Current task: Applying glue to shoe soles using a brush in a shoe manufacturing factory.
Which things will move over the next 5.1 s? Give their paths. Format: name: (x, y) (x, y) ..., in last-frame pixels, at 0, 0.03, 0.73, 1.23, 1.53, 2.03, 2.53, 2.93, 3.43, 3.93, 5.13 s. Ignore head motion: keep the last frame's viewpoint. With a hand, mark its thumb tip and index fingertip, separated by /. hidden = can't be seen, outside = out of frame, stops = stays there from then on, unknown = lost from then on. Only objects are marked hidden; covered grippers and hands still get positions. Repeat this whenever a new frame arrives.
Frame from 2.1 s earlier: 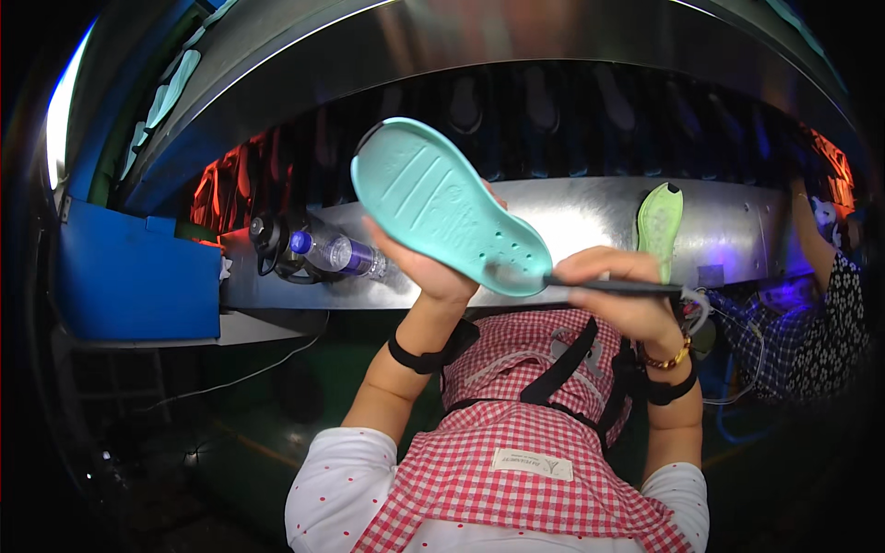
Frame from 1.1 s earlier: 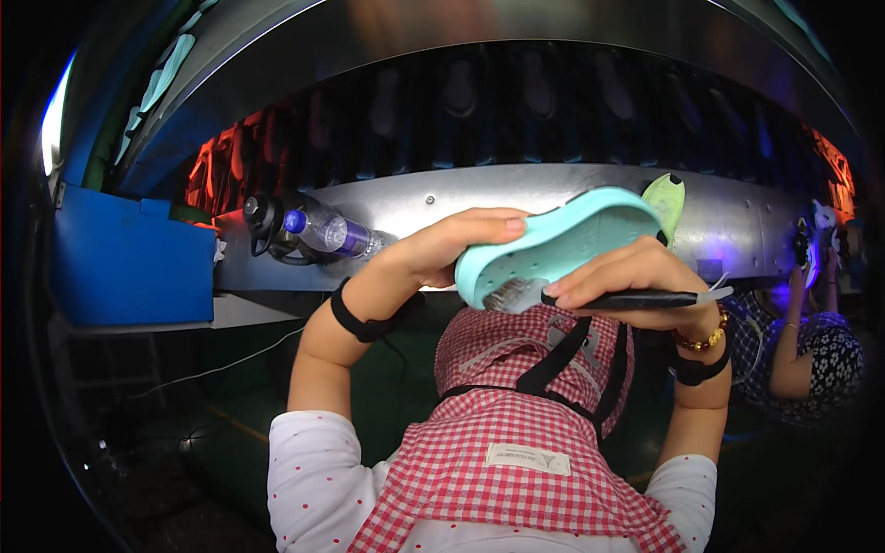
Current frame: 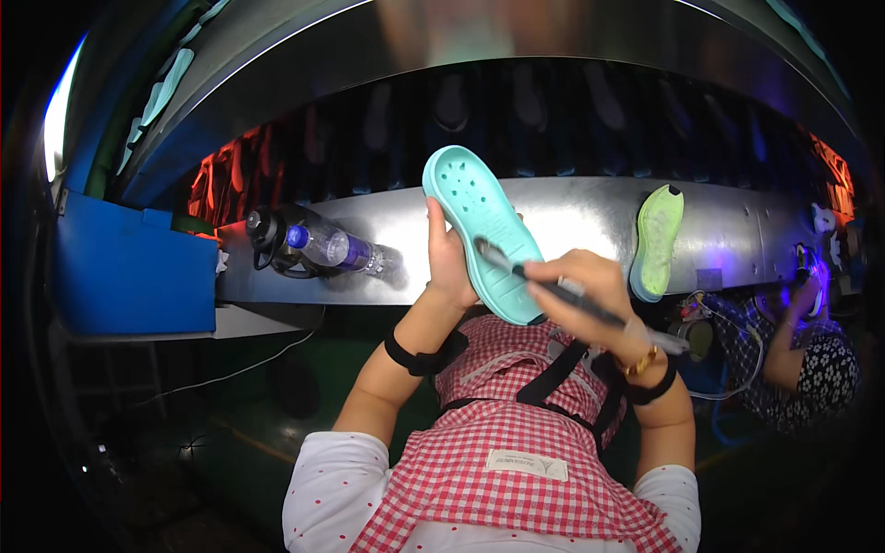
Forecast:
black glue brush with tube: (553, 288) (549, 302) (570, 324) (579, 276) (583, 284) (586, 279) (605, 303) (632, 288) (630, 240) (645, 236) (660, 248)
turquoise shoe sole: (487, 232) (482, 231) (457, 218) (464, 190) (492, 181) (505, 156) (554, 263) (532, 255) (558, 242) (199, 40) (193, 55)
left hand: (428, 200)/(509, 197) (423, 200)/(504, 196) (377, 201)/(477, 168) (391, 197)/(479, 159) (437, 206)/(497, 177) (426, 176)/(490, 149) (535, 230)/(557, 237) (509, 227)/(532, 231) (511, 230)/(549, 232) (159, 95)/(201, 43) outside
right hand: (543, 293)/(540, 274) (542, 309)/(538, 292) (560, 323)/(547, 297) (583, 286)/(573, 268) (571, 301)/(560, 279) (576, 301)/(562, 279) (589, 326)/(573, 314) (617, 300)/(602, 285) (609, 233)/(610, 216) (649, 238)/(645, 223) (657, 250)/(654, 238)

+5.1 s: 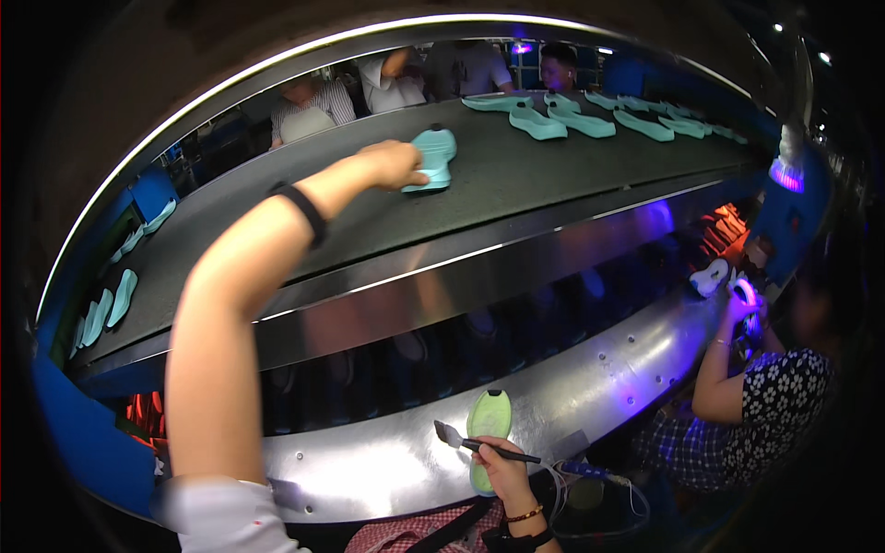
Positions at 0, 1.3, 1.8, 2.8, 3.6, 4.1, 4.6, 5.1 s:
black glue brush with tube: (484, 447) (417, 462) (385, 510) (373, 488) (361, 529) (370, 519) (367, 511) (361, 496)
turquoise shoe sole: (430, 159) (365, 474) (324, 467) (260, 457) (317, 467) (311, 501) (283, 479) (292, 476)
left hand: (423, 185)/(406, 177) (331, 449)/(393, 446) (301, 449)/(348, 442) (233, 449)/(280, 422) (306, 461)/(343, 464) (304, 478)/(339, 487) (264, 442)/(314, 439) (271, 447)/(319, 431)
right hand: (480, 450)/(477, 440) (412, 463)/(409, 453) (376, 515)/(370, 503) (367, 508)/(355, 490) (360, 542)/(342, 528) (373, 531)/(356, 521) (365, 525)/(352, 509) (352, 505)/(345, 493)

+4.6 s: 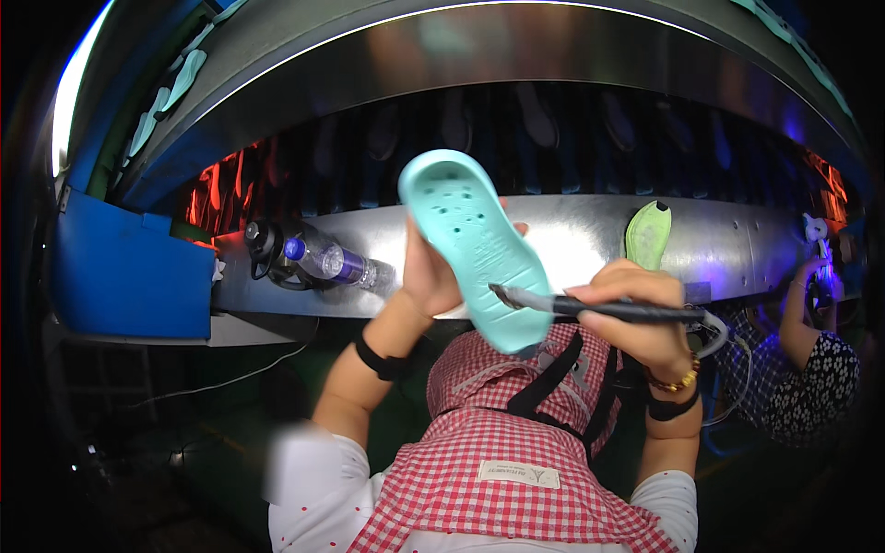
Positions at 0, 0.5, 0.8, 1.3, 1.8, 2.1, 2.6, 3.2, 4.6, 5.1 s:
black glue brush with tube: (597, 307) (588, 285) (575, 278) (575, 323) (570, 321) (586, 269) (590, 285) (578, 326) (652, 245) (669, 267)
turquoise shoe sole: (477, 252) (488, 251) (478, 241) (471, 221) (462, 219) (487, 186) (504, 172) (565, 244) (244, 52) (200, 66)
left hand: (420, 199)/(500, 199) (424, 208)/(509, 190) (412, 210)/(495, 183) (393, 199)/(485, 175) (389, 200)/(478, 171) (425, 206)/(510, 178) (441, 191)/(509, 171) (515, 216)/(554, 230) (182, 110)/(225, 52) (644, 489)/(662, 477)
right hand: (584, 328)/(578, 303) (568, 298)/(563, 278) (552, 310)/(546, 284) (558, 343)/(545, 321) (559, 339)/(546, 318) (589, 275)/(582, 254) (572, 304)/(564, 279) (575, 334)/(561, 316) (658, 245)/(647, 233) (675, 267)/(668, 255)

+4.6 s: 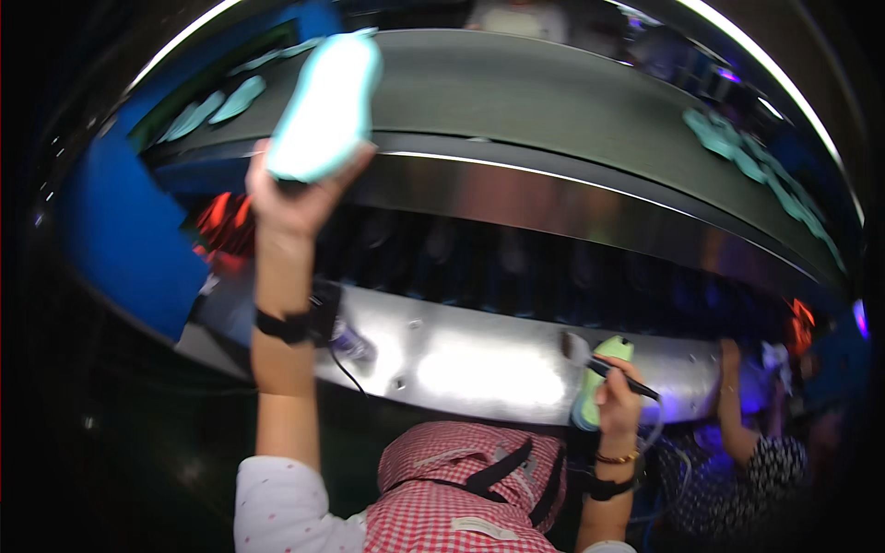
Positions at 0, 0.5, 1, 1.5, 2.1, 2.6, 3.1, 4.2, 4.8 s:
black glue brush with tube: (610, 371) (622, 389) (614, 415) (600, 387) (604, 385) (602, 386) (607, 387) (644, 406) (610, 386)
turquoise shoe sole: (325, 111) (268, 96) stops
turquoise shoe sole: (711, 131) (711, 131) (711, 131) (711, 131) (716, 141) (702, 133) hidden (633, 100) (453, 76)
turquoise shoe sole: hidden (742, 155) (742, 155) (742, 155) (742, 155) (742, 152) (738, 138) (673, 130) (512, 92)
left hand: (271, 142)/(327, 114) (587, 549)/(602, 543) outside (651, 548)/(674, 537) (713, 153)/(714, 111) (727, 152)/(741, 133) (734, 141)/(725, 103) (669, 149)/(634, 110) (492, 111)/(466, 85)
right hand: (614, 371)/(608, 360) (627, 390)/(622, 380) (620, 415)/(615, 406) (604, 387)/(600, 378) (601, 383)/(601, 373) (600, 385)/(599, 374) (607, 385)/(606, 375) (644, 404)/(642, 394) (611, 384)/(610, 371)

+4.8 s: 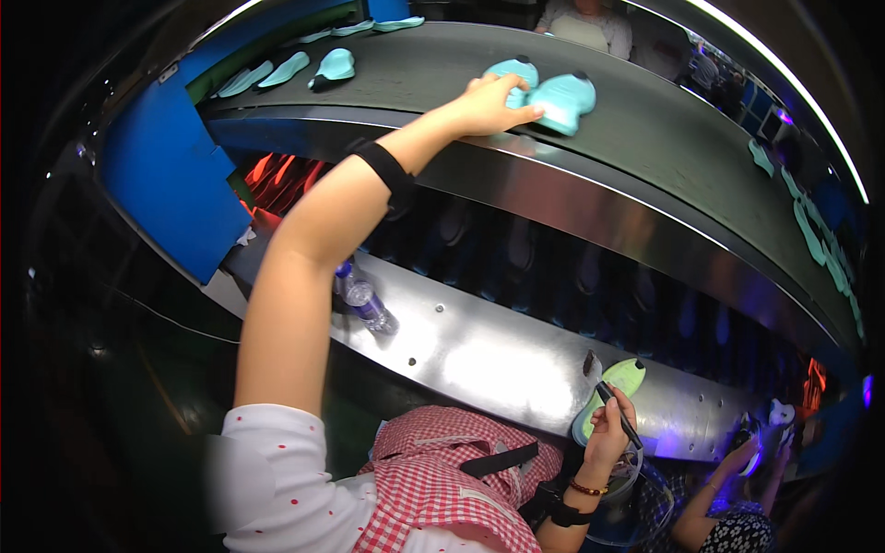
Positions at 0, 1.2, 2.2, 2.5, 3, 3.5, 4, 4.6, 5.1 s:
black glue brush with tube: (613, 405) (557, 360) (529, 404) (531, 402) (547, 394) (520, 426) (539, 418) (535, 406) (538, 394)
turquoise shoe sole: (510, 80) (503, 374) (492, 347) (482, 321) (486, 307) (540, 356) (510, 378) (486, 360) (480, 354)
left hand: (540, 117)/(521, 90) (474, 326)/(531, 348) (462, 301)/(524, 321) (432, 286)/(503, 293) (432, 281)/(505, 282) (495, 333)/(524, 353) (485, 350)/(504, 365) (451, 302)/(513, 323) (440, 304)/(506, 314)
right hand: (614, 402)/(615, 390) (552, 358)/(554, 348) (522, 404)/(522, 386) (523, 409)/(523, 392) (540, 400)/(539, 384) (513, 429)/(512, 411) (535, 431)/(531, 417) (526, 412)/(529, 393) (513, 404)/(515, 387)

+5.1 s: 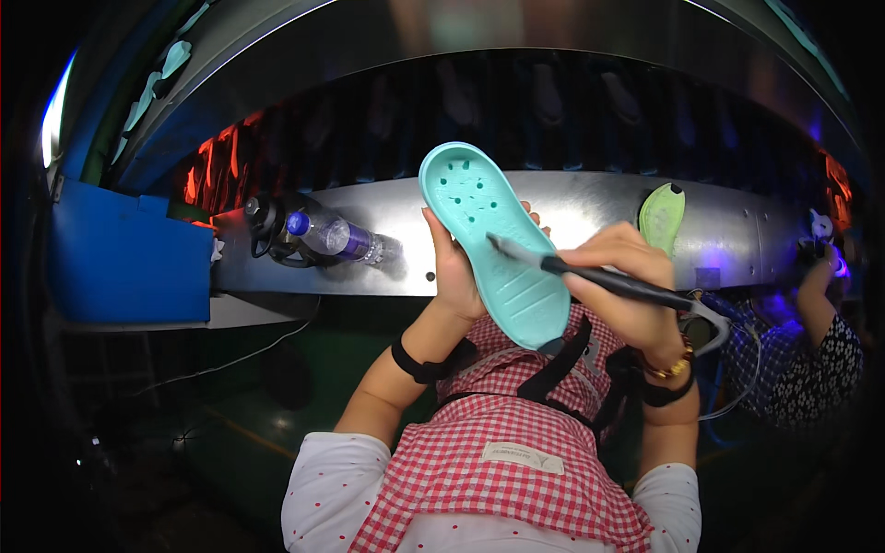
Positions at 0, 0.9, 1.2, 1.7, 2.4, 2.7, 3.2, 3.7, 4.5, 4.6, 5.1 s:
black glue brush with tube: (592, 275) (573, 296) (582, 262) (585, 284) (614, 286) (624, 220) (656, 218) (641, 232) (584, 248) (582, 232) (543, 273)
turquoise shoe sole: (495, 246) (492, 175) (497, 160) (539, 164) (527, 235) (547, 221) (320, 56) (201, 32) stops
turquoise shoe sole: hidden hidden hidden hidden hidden outside outside outside (492, 238) (516, 248) (493, 228)
left hand: (417, 206)/(505, 182) (423, 206)/(496, 174) (419, 194)/(489, 159) (457, 169)/(518, 156) (501, 209)/(531, 213) (502, 213)/(543, 214) (209, 112)/(273, 51) outside (434, 226)/(506, 218) (449, 224)/(534, 220) (448, 210)/(505, 200)
right hand: (564, 299)/(559, 277) (561, 295)/(552, 274) (563, 280)/(552, 253) (568, 315)/(557, 296) (609, 298)/(591, 284) (622, 221)/(611, 206) (674, 225)/(662, 206) (654, 234)/(644, 217) (586, 255)/(584, 238) (575, 235)/(571, 222) (532, 282)/(526, 265)

